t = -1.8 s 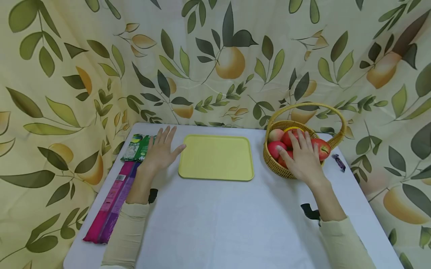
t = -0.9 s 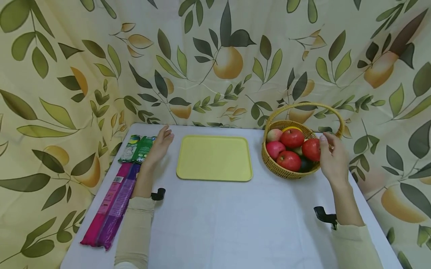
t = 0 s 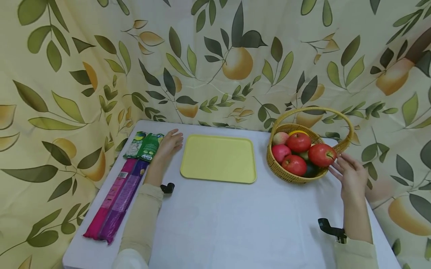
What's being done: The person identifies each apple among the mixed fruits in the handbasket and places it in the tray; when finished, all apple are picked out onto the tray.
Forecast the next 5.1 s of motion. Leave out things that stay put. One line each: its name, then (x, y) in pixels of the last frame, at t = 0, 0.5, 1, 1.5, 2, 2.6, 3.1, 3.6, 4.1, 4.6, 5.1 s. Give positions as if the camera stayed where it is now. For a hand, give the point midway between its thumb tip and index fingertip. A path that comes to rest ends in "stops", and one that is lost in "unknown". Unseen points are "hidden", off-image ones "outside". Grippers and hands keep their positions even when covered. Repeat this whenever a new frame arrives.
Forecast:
red apple: (321, 155) (320, 156) (319, 156) (318, 157) (318, 156) (312, 146) (300, 143) (290, 139) (273, 137) (260, 135) (244, 131)
left hand: (187, 132) (192, 139) (191, 144) stops
right hand: (347, 154) (340, 155) (338, 154) (334, 153) (337, 151) (331, 143) (320, 139) (310, 135) (291, 132) (277, 131) (260, 127)

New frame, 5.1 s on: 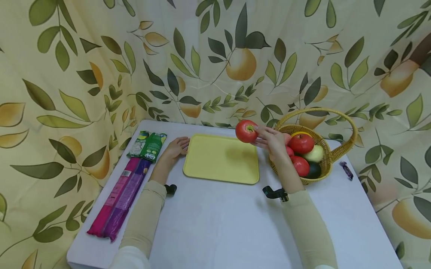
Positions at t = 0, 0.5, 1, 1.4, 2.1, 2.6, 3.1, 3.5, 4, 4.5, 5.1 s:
red apple: (247, 132) (236, 131) (227, 132) (216, 133) (206, 138) (203, 139) stops
right hand: (263, 127) (251, 127) (242, 127) (230, 129) (219, 134) (215, 134) (216, 135) (221, 132) (238, 126) (259, 125) (290, 128)

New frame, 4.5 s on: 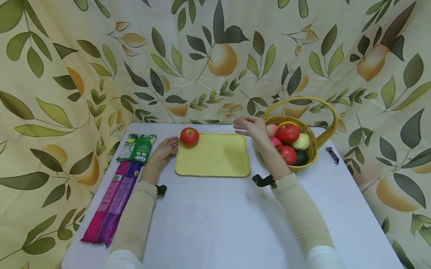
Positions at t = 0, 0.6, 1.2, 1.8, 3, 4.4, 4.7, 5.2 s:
red apple: (288, 133) (288, 133) (288, 133) (288, 133) (290, 132) (269, 122) (262, 120) (254, 120)
right hand: (244, 119) (273, 119) (301, 120) (302, 123) (300, 123) (282, 111) (275, 111) (267, 111)

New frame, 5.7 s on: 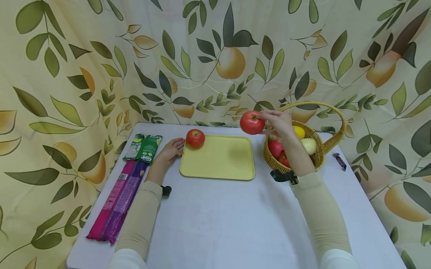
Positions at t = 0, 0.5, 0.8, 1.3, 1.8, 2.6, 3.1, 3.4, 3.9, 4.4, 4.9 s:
red apple: (253, 123) (241, 125) (235, 127) (228, 133) (223, 137) (221, 140) stops
right hand: (265, 114) (253, 116) (246, 119) (239, 126) (234, 130) (232, 134) (241, 130) (245, 128) (258, 126) (279, 131) (295, 137)

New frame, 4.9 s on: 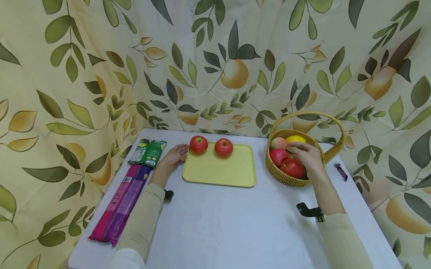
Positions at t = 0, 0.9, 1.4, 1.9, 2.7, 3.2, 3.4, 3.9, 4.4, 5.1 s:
red apple: (292, 168) (292, 168) (291, 168) (291, 167) (290, 162) (283, 159) (276, 158) (263, 157) (251, 155) (235, 155)
right hand: (295, 145) (300, 159) (301, 160) (304, 158) (305, 153) (297, 150) (291, 150) (277, 149) (265, 147) (250, 147)

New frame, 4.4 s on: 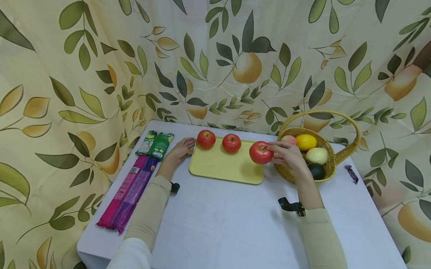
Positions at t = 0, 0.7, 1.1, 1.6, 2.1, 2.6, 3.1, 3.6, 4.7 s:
red apple: (261, 152) (245, 152) (236, 152) (224, 152) (215, 153) (210, 157) (204, 160) stops
right hand: (275, 145) (259, 144) (250, 144) (237, 145) (228, 146) (221, 149) (216, 152) (217, 151) (264, 136)

